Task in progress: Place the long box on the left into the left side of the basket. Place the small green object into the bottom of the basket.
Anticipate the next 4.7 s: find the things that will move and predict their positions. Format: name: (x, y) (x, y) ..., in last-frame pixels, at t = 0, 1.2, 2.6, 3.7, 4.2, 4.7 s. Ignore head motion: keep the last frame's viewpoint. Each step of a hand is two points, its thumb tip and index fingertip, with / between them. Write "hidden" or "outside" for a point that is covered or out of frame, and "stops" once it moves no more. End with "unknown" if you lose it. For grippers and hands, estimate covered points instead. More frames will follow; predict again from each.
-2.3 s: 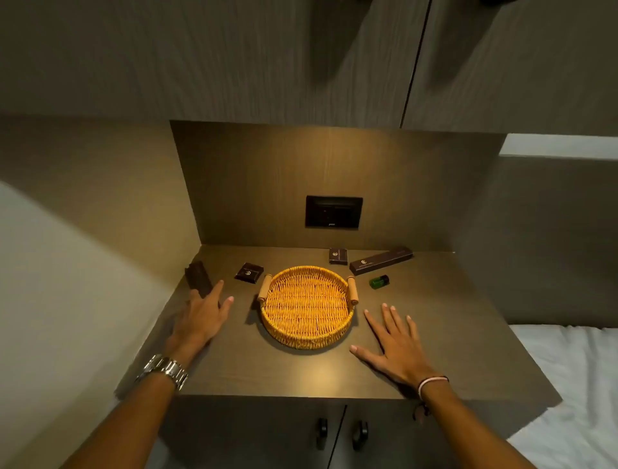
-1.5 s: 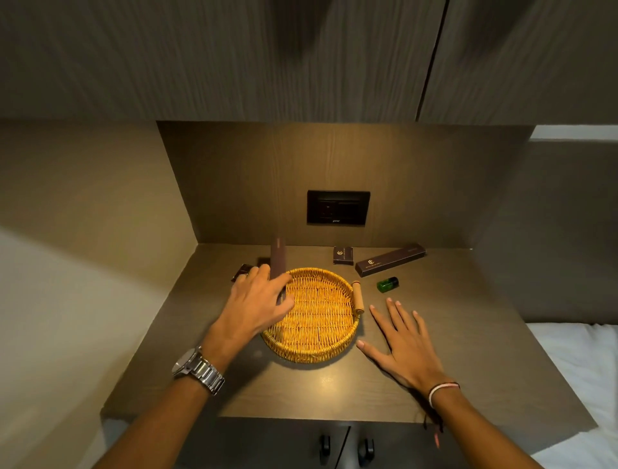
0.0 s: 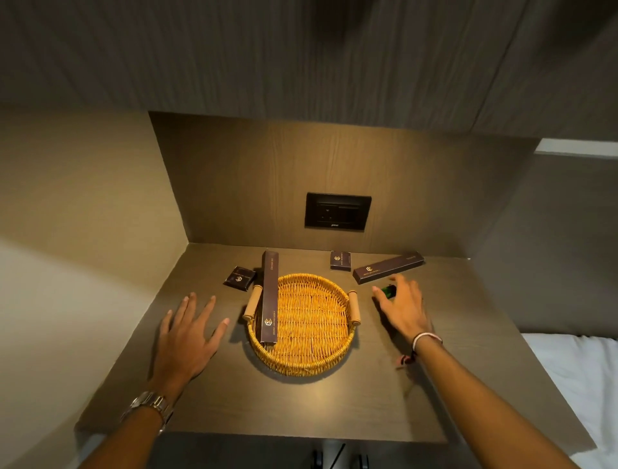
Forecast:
small green bottle: (388, 291) (301, 356) (313, 347) (294, 363) (305, 355) (319, 358)
right hand: (374, 291)/(387, 286) (326, 306)/(345, 279) (309, 368)/(313, 335) (295, 368)/(290, 353) (308, 364)/(306, 348) (320, 370)/(312, 345)

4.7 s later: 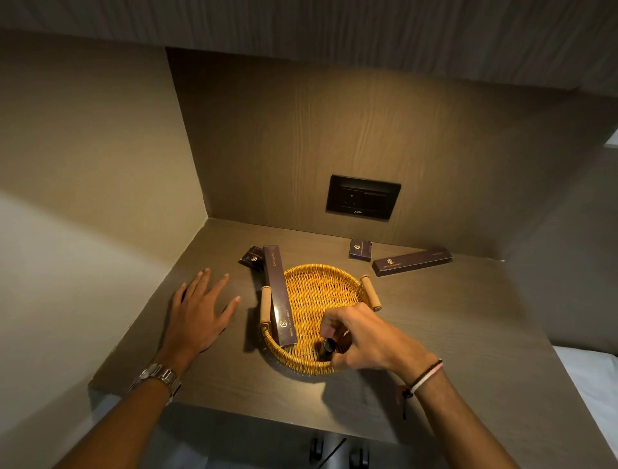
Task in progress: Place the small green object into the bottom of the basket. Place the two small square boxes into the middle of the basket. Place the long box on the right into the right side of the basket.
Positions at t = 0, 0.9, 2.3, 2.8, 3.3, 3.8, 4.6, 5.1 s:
small square brown box: (360, 250) (354, 249) (308, 281) stops
small square brown box: (253, 257) (253, 257) (255, 256) (249, 213) (318, 296) (316, 307) stops
long brown box: (411, 261) (411, 261) (411, 261) (411, 261) (411, 261) (411, 261) (362, 242) (342, 285)
right hand: (328, 362)/(321, 335) (350, 261)/(356, 238) (241, 254)/(247, 227) (245, 226)/(255, 199) (320, 311)/(312, 284) (314, 299)/(317, 284) (342, 214)/(347, 185) (322, 257)/(330, 236)

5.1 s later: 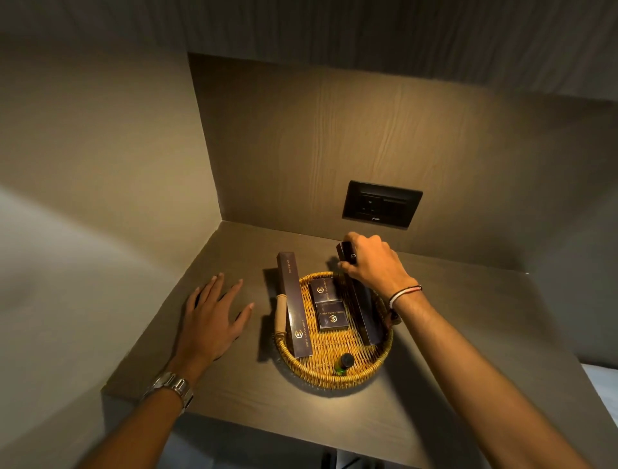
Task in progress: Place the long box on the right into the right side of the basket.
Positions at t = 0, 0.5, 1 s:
left hand: (248, 306)/(239, 278) (249, 306)/(240, 283) (280, 302)/(298, 305)
right hand: (339, 266)/(347, 244) (365, 260)/(374, 245) (393, 301)/(385, 295)

